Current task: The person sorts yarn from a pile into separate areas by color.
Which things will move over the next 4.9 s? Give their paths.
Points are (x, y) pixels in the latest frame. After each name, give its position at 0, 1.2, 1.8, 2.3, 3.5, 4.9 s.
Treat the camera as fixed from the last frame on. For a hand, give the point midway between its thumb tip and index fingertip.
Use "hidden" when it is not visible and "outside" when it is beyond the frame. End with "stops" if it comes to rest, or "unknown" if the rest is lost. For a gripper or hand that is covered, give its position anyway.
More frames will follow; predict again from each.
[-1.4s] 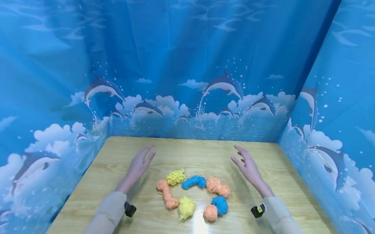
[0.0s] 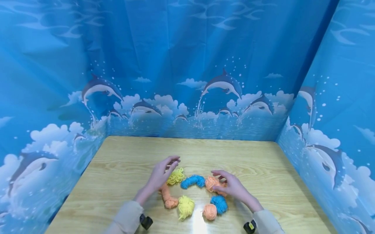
thick orange yarn skein: (216, 185) (216, 184) (216, 185) (216, 185) (223, 160) hidden
left hand: (178, 160) (214, 199) (215, 216) stops
right hand: (211, 180) (212, 183) (212, 183) (213, 183) (221, 158) unknown

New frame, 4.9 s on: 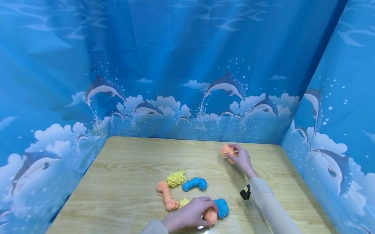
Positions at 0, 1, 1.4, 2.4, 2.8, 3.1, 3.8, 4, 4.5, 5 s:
round orange yarn ball: (210, 216) (210, 211) (208, 202) (207, 168) (210, 161) (213, 158) (219, 159) stops
left hand: (215, 220) (214, 214) (212, 204) (211, 168) (214, 162) (217, 158) (222, 159) stops

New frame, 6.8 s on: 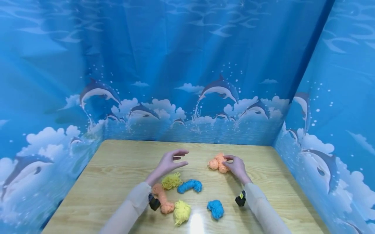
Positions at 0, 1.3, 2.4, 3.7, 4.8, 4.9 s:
long thin orange yarn skein: (162, 198) (162, 198) (161, 202) (154, 184) (175, 167) (177, 165)
left hand: (188, 158) (161, 180) (160, 193) (150, 175) (170, 160) (173, 159)

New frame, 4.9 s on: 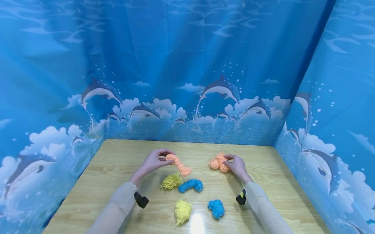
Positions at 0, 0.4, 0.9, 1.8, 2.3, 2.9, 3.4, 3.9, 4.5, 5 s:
long thin orange yarn skein: (178, 164) (189, 162) (198, 156) (203, 156) (208, 157) stops
left hand: (174, 159) (184, 156) (192, 152) (196, 156) (202, 160) (202, 159) (199, 156) (200, 159) (199, 170) (197, 181)
right hand: (224, 159) (224, 159) (223, 160) (222, 162) (222, 162) (223, 162) (225, 161) (223, 164) (219, 176) (214, 189)

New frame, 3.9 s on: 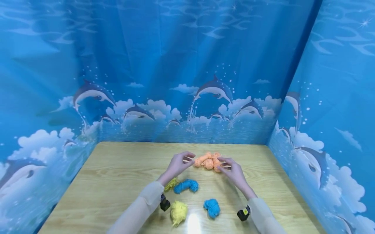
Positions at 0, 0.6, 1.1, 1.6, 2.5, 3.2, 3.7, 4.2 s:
blue yarn ball: (212, 208) (212, 208) (212, 208) (212, 208) (212, 209) (218, 189) (226, 181) (228, 187)
left hand: (195, 159) (194, 170) (192, 181) (190, 184) stops
right hand: (217, 163) (214, 175) (209, 188) (208, 204) (207, 210) (214, 189) (223, 182) (224, 187)

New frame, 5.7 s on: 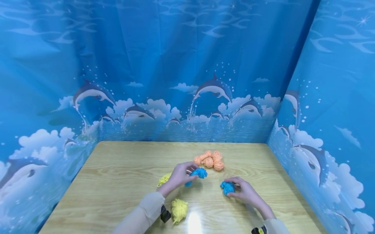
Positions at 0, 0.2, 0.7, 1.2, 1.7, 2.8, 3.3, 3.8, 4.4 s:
long blue yarn skein: (196, 174) (199, 174) (203, 177) (208, 179) (214, 184) (211, 186) stops
left hand: (199, 173) (201, 174) (206, 176) (210, 178) (214, 180) (194, 168) (176, 166) (171, 178) (169, 181)
right hand: (225, 188) (225, 189) (225, 188) (224, 189) (224, 189) (218, 183) (201, 188) (184, 200) (174, 213)

